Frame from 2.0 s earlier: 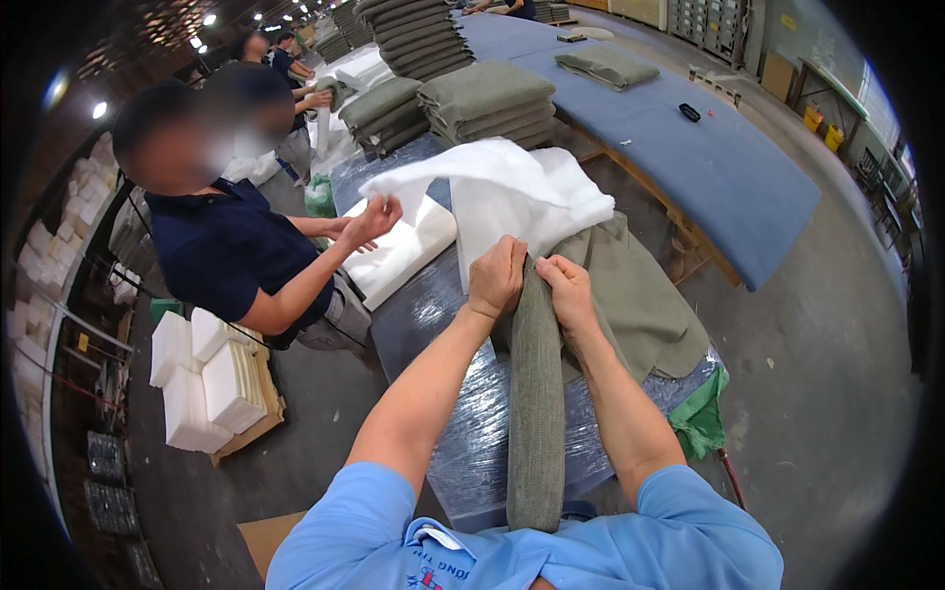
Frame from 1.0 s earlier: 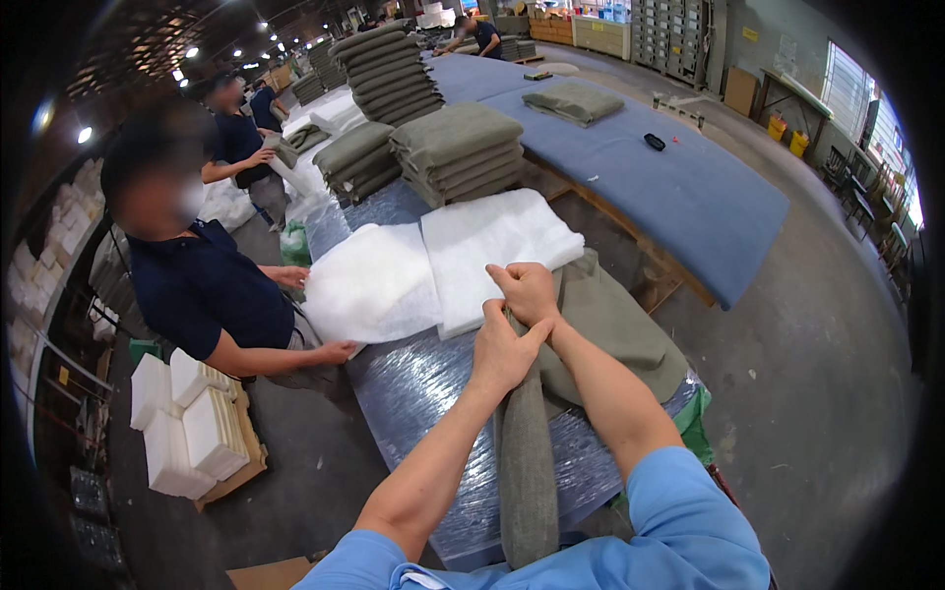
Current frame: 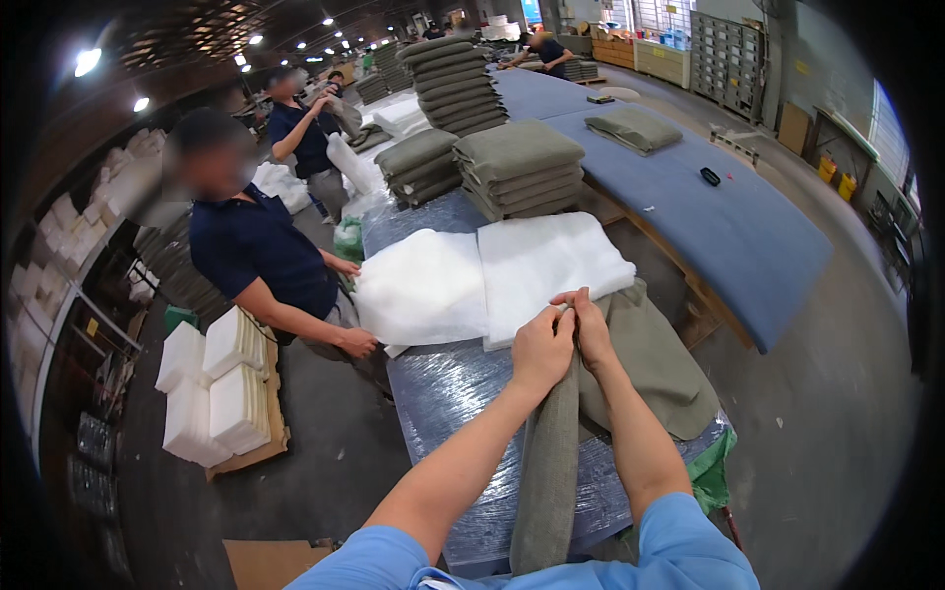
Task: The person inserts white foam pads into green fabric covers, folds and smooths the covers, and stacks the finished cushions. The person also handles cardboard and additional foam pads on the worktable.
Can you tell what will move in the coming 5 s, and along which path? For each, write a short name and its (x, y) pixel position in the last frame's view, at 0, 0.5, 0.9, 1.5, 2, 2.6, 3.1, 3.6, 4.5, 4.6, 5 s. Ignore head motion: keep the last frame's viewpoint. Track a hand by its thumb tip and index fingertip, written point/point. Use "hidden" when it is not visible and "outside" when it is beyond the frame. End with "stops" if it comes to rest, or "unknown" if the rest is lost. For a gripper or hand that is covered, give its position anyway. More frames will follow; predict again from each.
left hand: (571, 310)/(561, 325) (571, 313)/(558, 318) (587, 331)/(558, 337) (552, 337)/(535, 319) (532, 341)/(535, 323) (530, 314)/(527, 324) (541, 304)/(533, 316) (541, 304)/(534, 319) (568, 345)/(555, 345) (564, 340)/(555, 346) (552, 327)/(553, 341)
right hand: (581, 286)/(551, 301) (565, 273)/(580, 308) (535, 283)/(558, 302) (566, 303)/(558, 315) (573, 312)/(570, 314) (561, 322)/(552, 325) (556, 320)/(560, 337) (556, 319)/(551, 328) (538, 292)/(553, 310) stops

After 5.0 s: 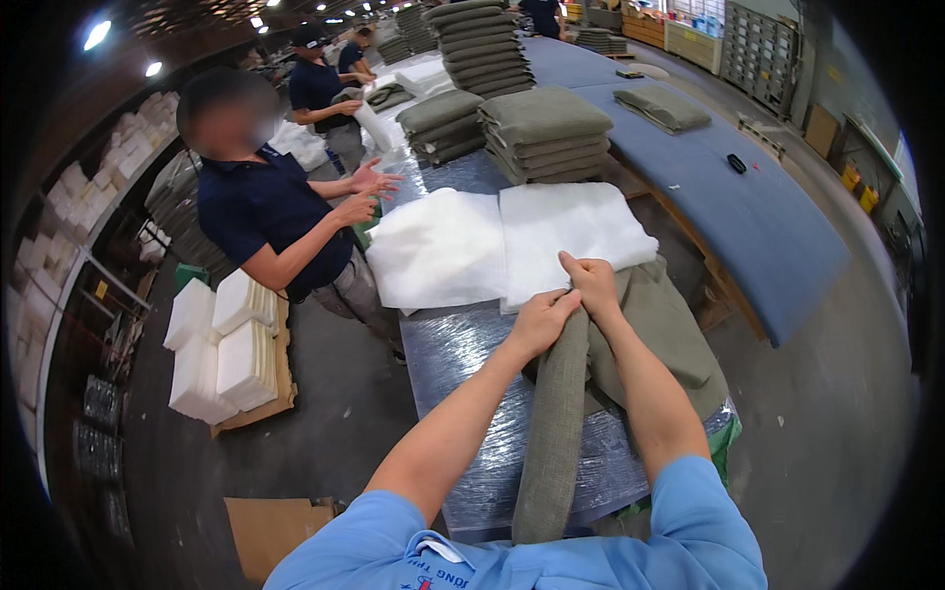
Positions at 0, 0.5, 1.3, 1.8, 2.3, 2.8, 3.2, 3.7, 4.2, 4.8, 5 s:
green fabric-covered cushion: (557, 420) (556, 420) (557, 420) (556, 423) (543, 410) (516, 452) (523, 453) (477, 465) (437, 459) (452, 464) (459, 460)
left hand: (576, 294)/(575, 309) (575, 290)/(573, 308) (578, 290)/(575, 307) (591, 303)/(574, 312) (536, 285)/(533, 289) (389, 408)/(405, 406) (453, 466)/(463, 465) (440, 455)/(465, 421) (463, 520)/(431, 488) (469, 586)/(428, 545) outside/(433, 518)
right hand: (560, 253)/(576, 284) (559, 252)/(575, 284) (563, 252)/(576, 284) (564, 247)/(582, 278) (603, 434)/(601, 448) (670, 395)/(644, 397) (618, 340)/(589, 358) (487, 460)/(470, 433) (464, 370)/(434, 368) (476, 319)/(470, 315) (487, 323)/(465, 337)

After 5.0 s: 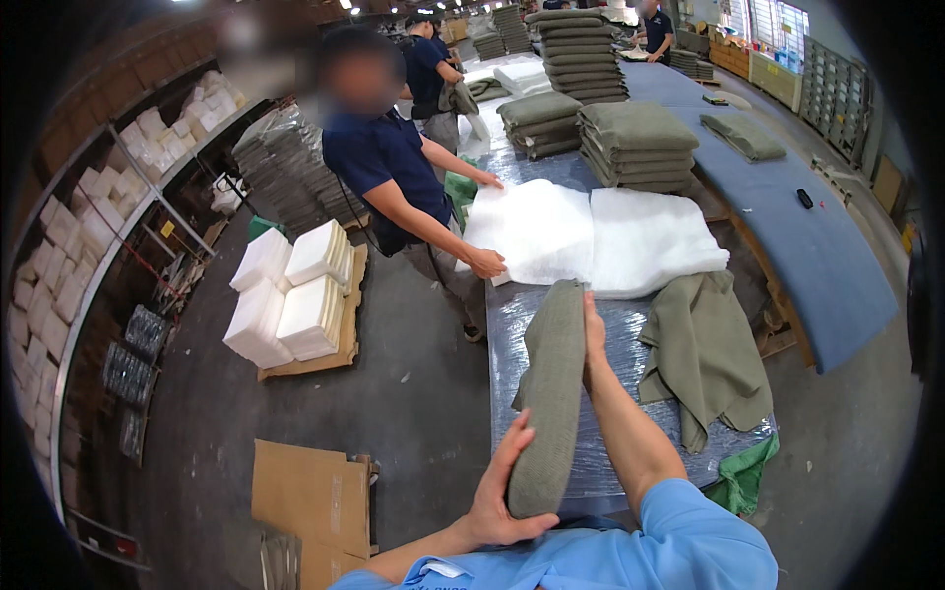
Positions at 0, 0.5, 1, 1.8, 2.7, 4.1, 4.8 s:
green fabric-covered cushion: (551, 398) (610, 383) (615, 372) (630, 360) (629, 364) (553, 445) (566, 500)
left hand: (554, 522)/(531, 433) (597, 449)/(592, 381) (620, 259)/(617, 260) (644, 203)/(652, 229) (686, 283)/(658, 285) (457, 437)/(473, 440) (508, 481)/(472, 477)
right hand: (590, 287)/(565, 300) (663, 270)/(649, 278) (652, 237)/(640, 255) (668, 259)/(659, 270) (652, 228)/(659, 252) (660, 419)/(660, 415) (621, 468)/(662, 451)

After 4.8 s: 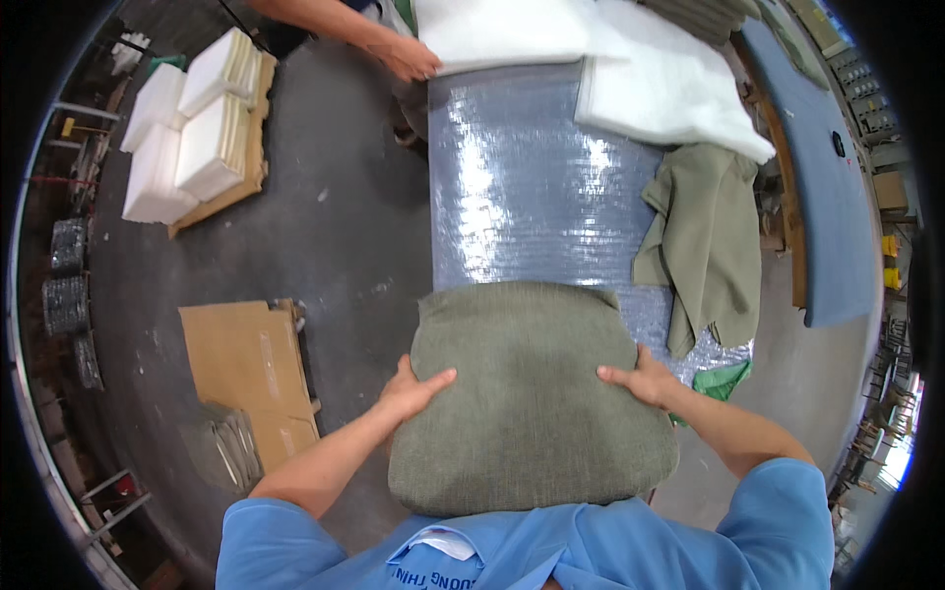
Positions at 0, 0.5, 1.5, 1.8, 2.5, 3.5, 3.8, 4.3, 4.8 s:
green fabric-covered cushion: (527, 401) (522, 405) (524, 380) (530, 374) (526, 374) (527, 361) (516, 361) (527, 390) (528, 394)
left hand: (454, 373)/(406, 355) (487, 313)/(479, 275) (507, 270)/(500, 272) (510, 301)/(503, 263) (436, 314)/(451, 310) (407, 345)/(422, 337) (401, 353)/(401, 338) (424, 356)/(408, 342) (407, 333)/(430, 340)
right hand: (599, 374)/(640, 347) (563, 293)/(569, 283) (542, 264)/(547, 267) (511, 343)/(498, 312) (533, 324)/(524, 305) (596, 317)/(592, 309) (596, 320)/(597, 315) (597, 324)/(604, 319) (614, 306)/(610, 313)

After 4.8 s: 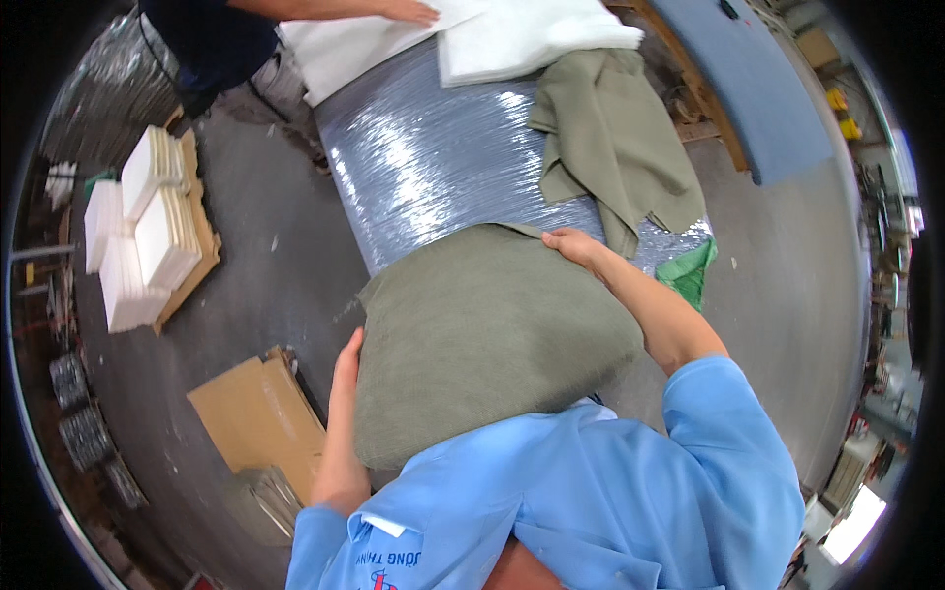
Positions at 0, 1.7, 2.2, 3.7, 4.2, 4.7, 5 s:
green fabric-covered cushion: (487, 342) (406, 276) (381, 288) (331, 462) (276, 526) (252, 493) (252, 512)
left hand: (360, 325)/(385, 326) (322, 233)/(332, 196) (363, 300)/(351, 262) (344, 474)/(274, 451) (344, 581)/(324, 571) (267, 544)/(267, 536) (267, 553)/(276, 545)
right hand: (537, 233)/(541, 242) (461, 261)/(427, 216) (404, 241)/(379, 212) (365, 487)/(291, 410) (171, 460)/(139, 428) (245, 412)/(264, 417) (233, 449)/(247, 434)

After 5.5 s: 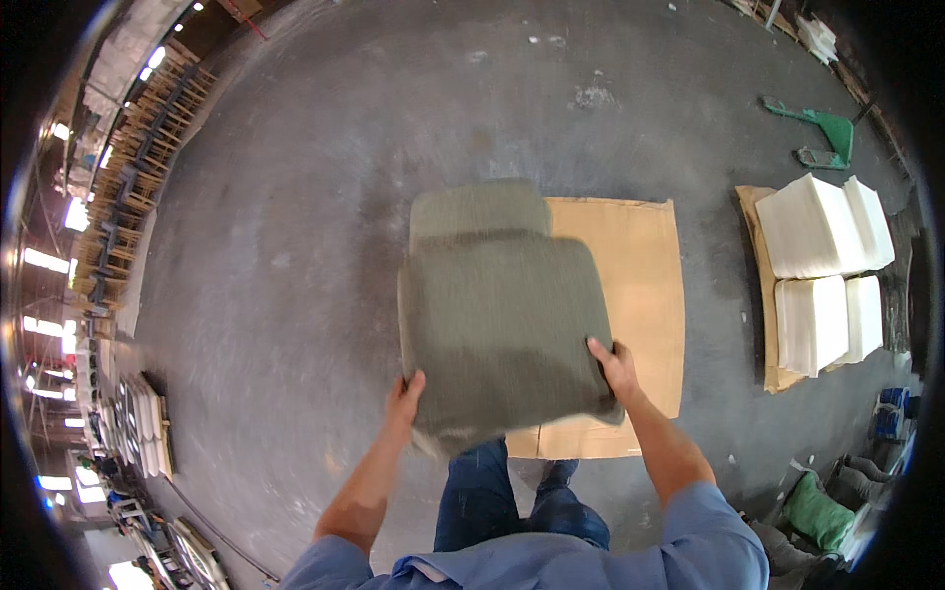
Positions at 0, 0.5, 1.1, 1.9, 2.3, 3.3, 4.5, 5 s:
green fabric-covered cushion: (506, 336) (478, 228) (479, 232) (506, 240) (523, 254) stops
left hand: (421, 368)/(411, 371) (416, 249)/(411, 267) (405, 256)/(403, 268) (407, 254)/(401, 268) (514, 354)/(502, 340) (658, 473)/(651, 451) (828, 382)/(815, 376) (833, 252)/(814, 255)
right hand: (589, 339)/(597, 341) (532, 245)/(553, 250) (527, 260)/(541, 261) (522, 264)/(544, 265) (537, 420)/(556, 407) outside (754, 535)/(750, 535) (813, 475)/(807, 477)

